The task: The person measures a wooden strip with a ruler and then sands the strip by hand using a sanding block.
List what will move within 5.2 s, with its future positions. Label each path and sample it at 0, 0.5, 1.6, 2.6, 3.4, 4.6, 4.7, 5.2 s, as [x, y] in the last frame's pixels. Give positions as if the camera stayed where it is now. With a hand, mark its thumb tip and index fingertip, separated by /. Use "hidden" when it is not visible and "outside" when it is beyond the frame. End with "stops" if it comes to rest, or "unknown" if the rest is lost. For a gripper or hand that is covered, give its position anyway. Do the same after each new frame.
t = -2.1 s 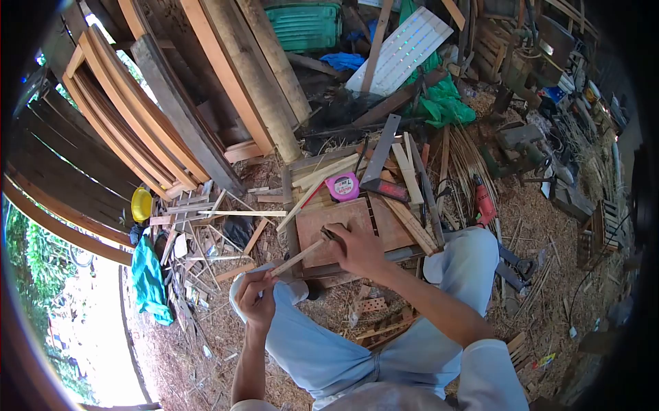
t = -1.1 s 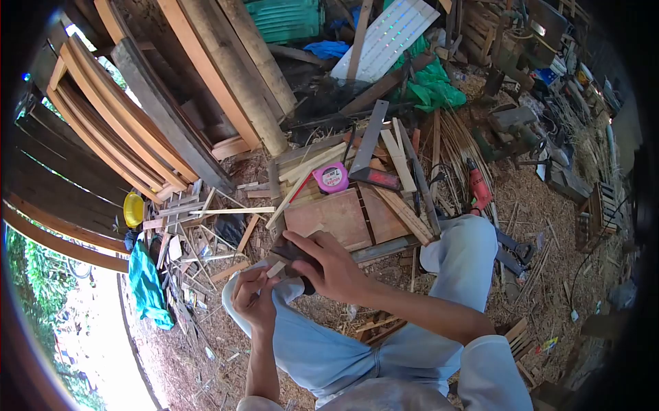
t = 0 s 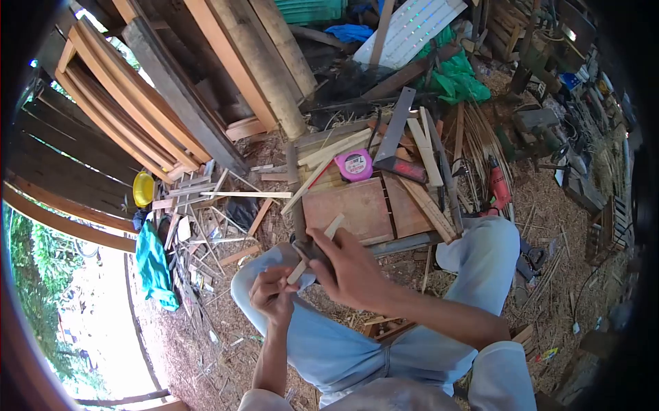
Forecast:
thin pale wooden strip with small holes: [315, 250] [317, 255] [311, 255] [311, 254] [305, 248] [315, 244] [302, 252] [317, 242]
dark reddish-brown sanding block: [313, 253] [328, 241] [339, 219] [331, 234] [325, 244] [300, 273] [335, 225] [304, 265]
left hand: [296, 277]/[282, 283] [303, 291]/[289, 288] [292, 285]/[281, 287] [292, 281]/[282, 286] [281, 272]/[272, 279] [286, 279]/[280, 282] [277, 274]/[273, 278] [287, 278]/[277, 281]
right hand: [324, 250]/[321, 223] [322, 246]/[325, 222] [325, 231]/[330, 214] [329, 232]/[331, 213] [315, 251]/[314, 231] [300, 277]/[296, 252] [324, 231]/[325, 209] [307, 266]/[305, 243]

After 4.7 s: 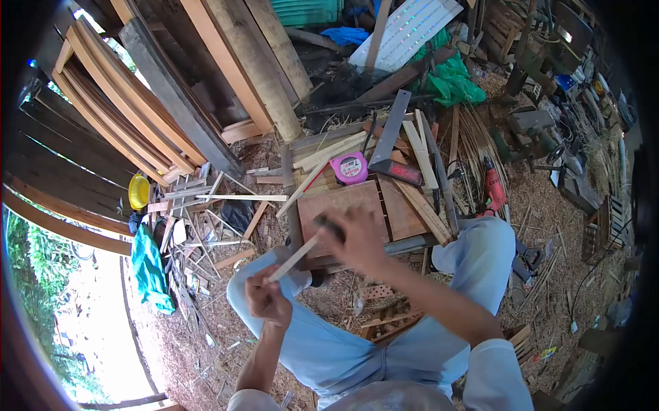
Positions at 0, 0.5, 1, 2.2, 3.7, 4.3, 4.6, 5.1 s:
thin pale wooden strip with small holes: [298, 255] [313, 245] [310, 259] [309, 261] [305, 259] [295, 249] [303, 248] [303, 253]
dark reddish-brown sanding block: [331, 228] [300, 267] [320, 246] [324, 243] [338, 222] [348, 219] [342, 216] [316, 243]
left hand: [273, 277]/[269, 281] [283, 281]/[273, 284] [290, 287]/[279, 285] [289, 288]/[279, 282] [280, 282]/[273, 287] [267, 271]/[257, 269] [284, 269]/[274, 272] [293, 277]/[278, 281]
right hand: [320, 234]/[321, 211] [303, 269]/[301, 246] [315, 247]/[317, 227] [318, 244]/[323, 226] [329, 228]/[332, 209] [339, 222]/[344, 203] [330, 222]/[336, 206] [309, 247]/[308, 224]

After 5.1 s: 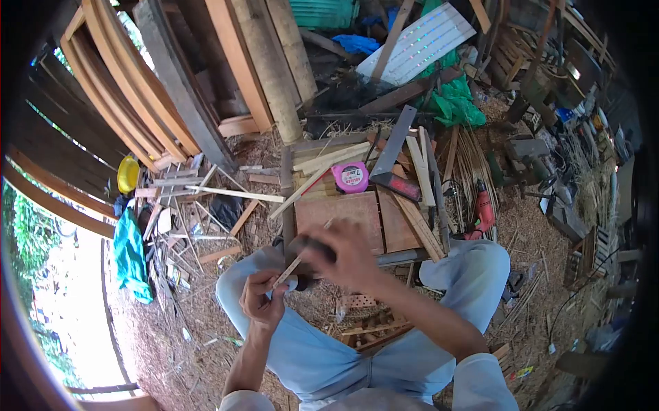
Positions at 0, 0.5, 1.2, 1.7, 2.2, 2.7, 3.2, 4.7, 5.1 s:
thin pale wooden strip with small holes: [300, 258] [291, 264] [300, 256] [298, 258] [298, 241] [312, 185] [336, 186] [352, 183] [359, 203]
dark reddish-brown sanding block: [315, 249] [311, 255] [315, 256] [329, 228] [331, 188] [363, 189] [392, 161] [396, 198] [399, 196]
left hand: [288, 281]/[271, 284] [290, 272]/[274, 270] [278, 279]/[271, 275] [278, 280]/[271, 274] [276, 252]/[269, 249] [327, 200]/[315, 187] [336, 194]/[335, 186] [340, 203]/[343, 219] [341, 224]/[343, 214]
right hand: [308, 252]/[308, 229] [304, 253]/[302, 231] [308, 257]/[312, 235] [316, 249]/[317, 227] [351, 201]/[351, 176] [384, 174]/[380, 164] [412, 186]/[385, 159] [389, 199]/[381, 162] [388, 188]/[388, 166]

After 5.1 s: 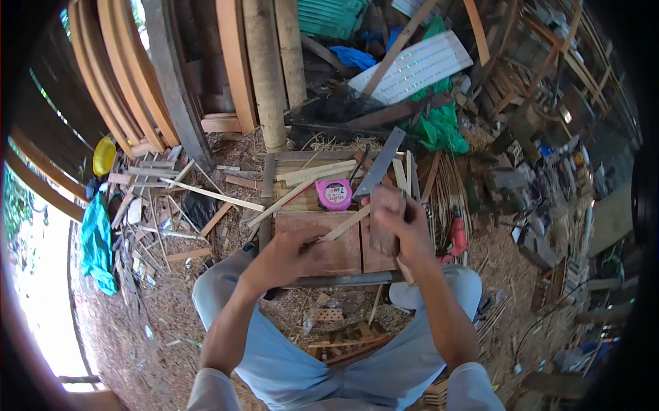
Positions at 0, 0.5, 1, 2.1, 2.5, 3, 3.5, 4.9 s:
thin pale wooden strip with small holes: [346, 224] [319, 226] [317, 242] [322, 248] [320, 247] [320, 246] [288, 228] [311, 211]
dark reddish-brown sanding block: [385, 220] [364, 233] [364, 235] [350, 244] [344, 244] [353, 238] [318, 239] hidden
left hand: [326, 243]/[327, 232] [295, 219]/[296, 213] [310, 246]/[301, 240] [302, 260]/[294, 256] [295, 252]/[289, 248] [293, 249]/[287, 246] [267, 228]/[268, 228] [312, 223]/[312, 189]
right hand: [376, 212]/[377, 189] [360, 221]/[356, 215] [355, 229]/[361, 219] [342, 236]/[349, 226] [338, 235]/[343, 231] [339, 229]/[345, 223] [306, 251]/[312, 232] [335, 265]/[326, 265]

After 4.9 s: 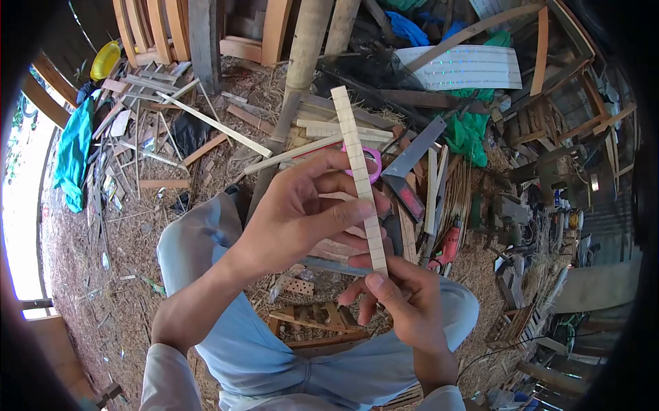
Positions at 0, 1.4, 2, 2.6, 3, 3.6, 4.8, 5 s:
thin pale wooden strip with small holes: [361, 185] [319, 188] [336, 208] [336, 224] [354, 223] [296, 210] [267, 238] [305, 239]
dark reddish-brown sanding block: hidden [390, 216] [353, 232] [379, 238] [372, 225] [329, 221] [311, 254] [337, 230]
left hand: [365, 206]/[369, 155] [303, 174]/[293, 131] [315, 195]/[304, 200] [332, 217]/[317, 226] [332, 208]/[324, 216] [257, 196]/[246, 203] [255, 229]/[251, 236] [265, 243]/[249, 244]
right hand: [374, 270]/[352, 260] [374, 224]/[408, 183] [348, 227]/[368, 195] [389, 235]/[393, 201] [373, 223]/[379, 193] [331, 221]/[347, 188] [311, 258]/[327, 216] [335, 232]/[351, 204]

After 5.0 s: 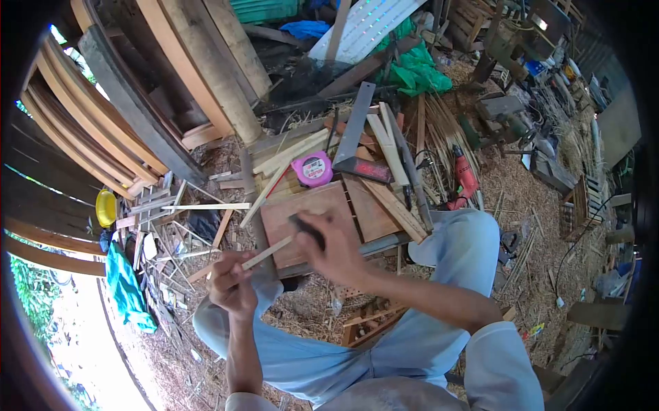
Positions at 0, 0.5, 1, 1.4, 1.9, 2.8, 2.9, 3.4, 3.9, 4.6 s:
thin pale wooden strip with small holes: [271, 251] [259, 252] [261, 252] [252, 258] [265, 249] [262, 234] [258, 232] [247, 225] [243, 224] [241, 228]
dark reddish-brown sanding block: [308, 231] [282, 244] [290, 245] [277, 253] [293, 235] [321, 201] [329, 196] [325, 218] [313, 209] [313, 209]
left hand: [246, 265]/[235, 271] [238, 261]/[236, 271] [239, 254]/[235, 267] [249, 260]/[244, 271] [237, 254]/[234, 264] [225, 241]/[218, 244] [211, 232]/[206, 232] [182, 226]/[177, 216] unknown
right hand: [303, 234]/[304, 208] [272, 249]/[267, 217] [285, 242]/[282, 215] [278, 254]/[270, 226] [286, 239]/[281, 216] [312, 208]/[310, 181] [325, 204]/[319, 179] [324, 188]/[311, 200] [312, 226]/[311, 227] [313, 234]/[313, 232]

